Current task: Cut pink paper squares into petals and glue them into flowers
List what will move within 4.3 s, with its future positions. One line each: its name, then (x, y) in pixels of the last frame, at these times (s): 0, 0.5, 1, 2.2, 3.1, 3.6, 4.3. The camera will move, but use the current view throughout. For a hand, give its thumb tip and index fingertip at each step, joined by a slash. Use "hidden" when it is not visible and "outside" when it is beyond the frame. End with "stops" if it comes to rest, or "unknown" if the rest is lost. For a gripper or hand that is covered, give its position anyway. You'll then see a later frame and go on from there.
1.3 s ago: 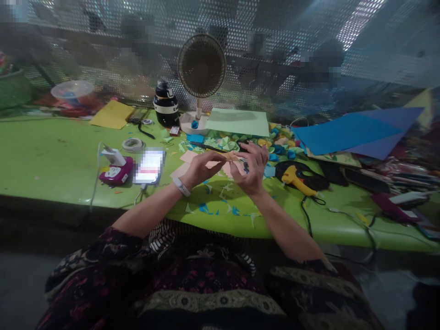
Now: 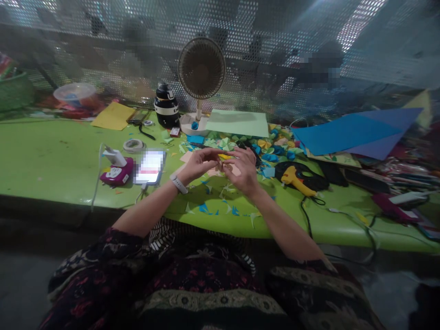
left hand: (218, 163)/(225, 154) (218, 163)/(223, 154) (218, 162)/(222, 154) (218, 165)/(224, 162) (220, 168)/(226, 165) (219, 168)/(225, 167) (217, 159)/(219, 156)

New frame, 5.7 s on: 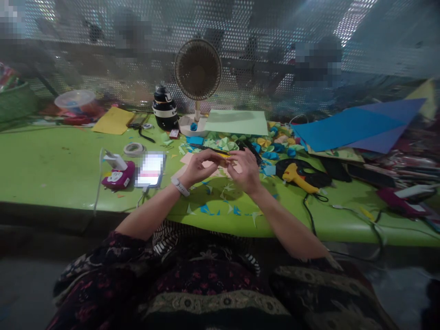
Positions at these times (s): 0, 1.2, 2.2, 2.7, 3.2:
left hand: (217, 163)/(223, 161) (217, 164)/(223, 162) (219, 162)/(220, 155) (220, 161)/(221, 158) (217, 160)/(219, 149)

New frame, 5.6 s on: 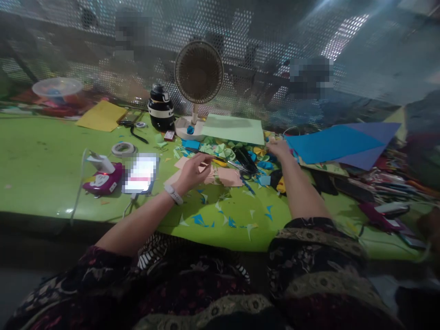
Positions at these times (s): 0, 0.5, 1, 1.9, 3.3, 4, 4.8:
pink paper square: (228, 174) (228, 174) (228, 174) (228, 174) (235, 162) (230, 163) (228, 170)
left hand: (208, 167)/(214, 161) (205, 164)/(211, 158) (205, 165)/(211, 158) (204, 165)/(209, 159) (214, 171)/(215, 167) (217, 174)/(222, 170) (216, 175)/(218, 173)

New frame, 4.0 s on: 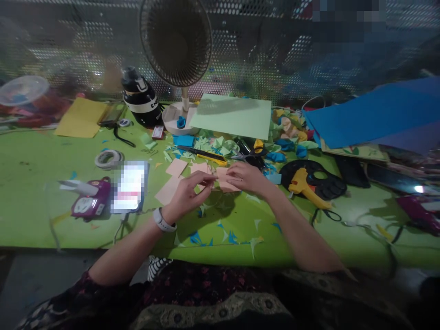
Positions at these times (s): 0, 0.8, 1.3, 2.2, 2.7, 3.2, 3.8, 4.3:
pink paper square: (224, 177) (218, 197) (219, 198) (219, 198) (211, 210) (211, 207) (211, 209) (209, 216)
left hand: (211, 185)/(217, 180) (211, 185)/(215, 181) (210, 185)/(215, 181) (210, 184)/(214, 181) (211, 174)/(216, 182) (215, 188)/(220, 182) (216, 190)/(222, 189) (216, 191)/(221, 190)
right hand: (228, 179)/(226, 178) (228, 179)/(226, 180) (228, 180)/(227, 183) (231, 176)/(228, 178) (224, 182)/(218, 181) stops

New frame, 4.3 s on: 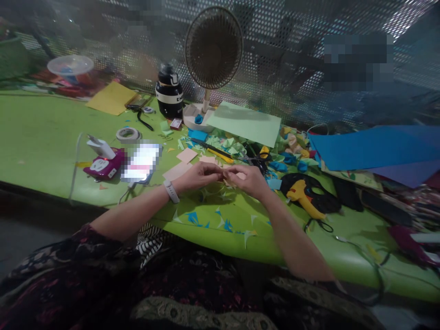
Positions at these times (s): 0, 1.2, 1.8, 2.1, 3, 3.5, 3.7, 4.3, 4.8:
pink paper square: (225, 171) (233, 154) (225, 159) (223, 162) (221, 165) (223, 165) (223, 167) (220, 164) (224, 160)
left hand: (223, 177)/(226, 178) (216, 161)/(217, 163) (220, 161)/(221, 163) (220, 164)/(223, 164) (224, 169)/(224, 171) (224, 168)/(225, 169) (224, 170)/(226, 162) (222, 170)/(221, 156) (218, 157)/(218, 165)
right hand: (228, 173)/(224, 174) (237, 169)/(229, 155) (228, 167)/(222, 166) (228, 163)/(230, 167) (228, 164)/(234, 172) (229, 163)/(237, 158) (224, 168)/(231, 151) (227, 169)/(227, 151) (226, 165)/(226, 153)

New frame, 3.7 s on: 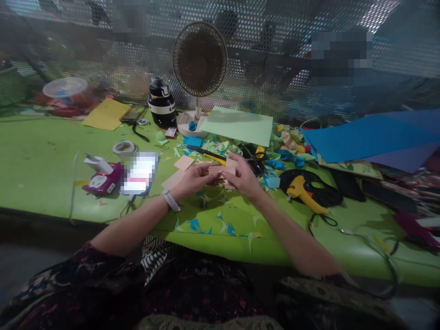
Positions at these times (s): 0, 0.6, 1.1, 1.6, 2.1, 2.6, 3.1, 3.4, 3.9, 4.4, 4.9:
left hand: (221, 175)/(222, 166) (218, 175)/(217, 160) (214, 162)/(215, 170) (214, 167)/(209, 175) (216, 169)/(214, 174) (216, 169)/(213, 176) (217, 171)/(212, 179) (217, 170)/(216, 175) (220, 175)/(220, 175) (218, 175)/(221, 176) (216, 172)/(219, 177)
right hand: (221, 173)/(226, 155) (223, 173)/(222, 155) (222, 170)/(221, 157) (223, 183)/(213, 178) (222, 181)/(213, 179) (221, 184)/(209, 180) (219, 188)/(207, 185) (217, 179)/(213, 176) (219, 172)/(226, 176) stops

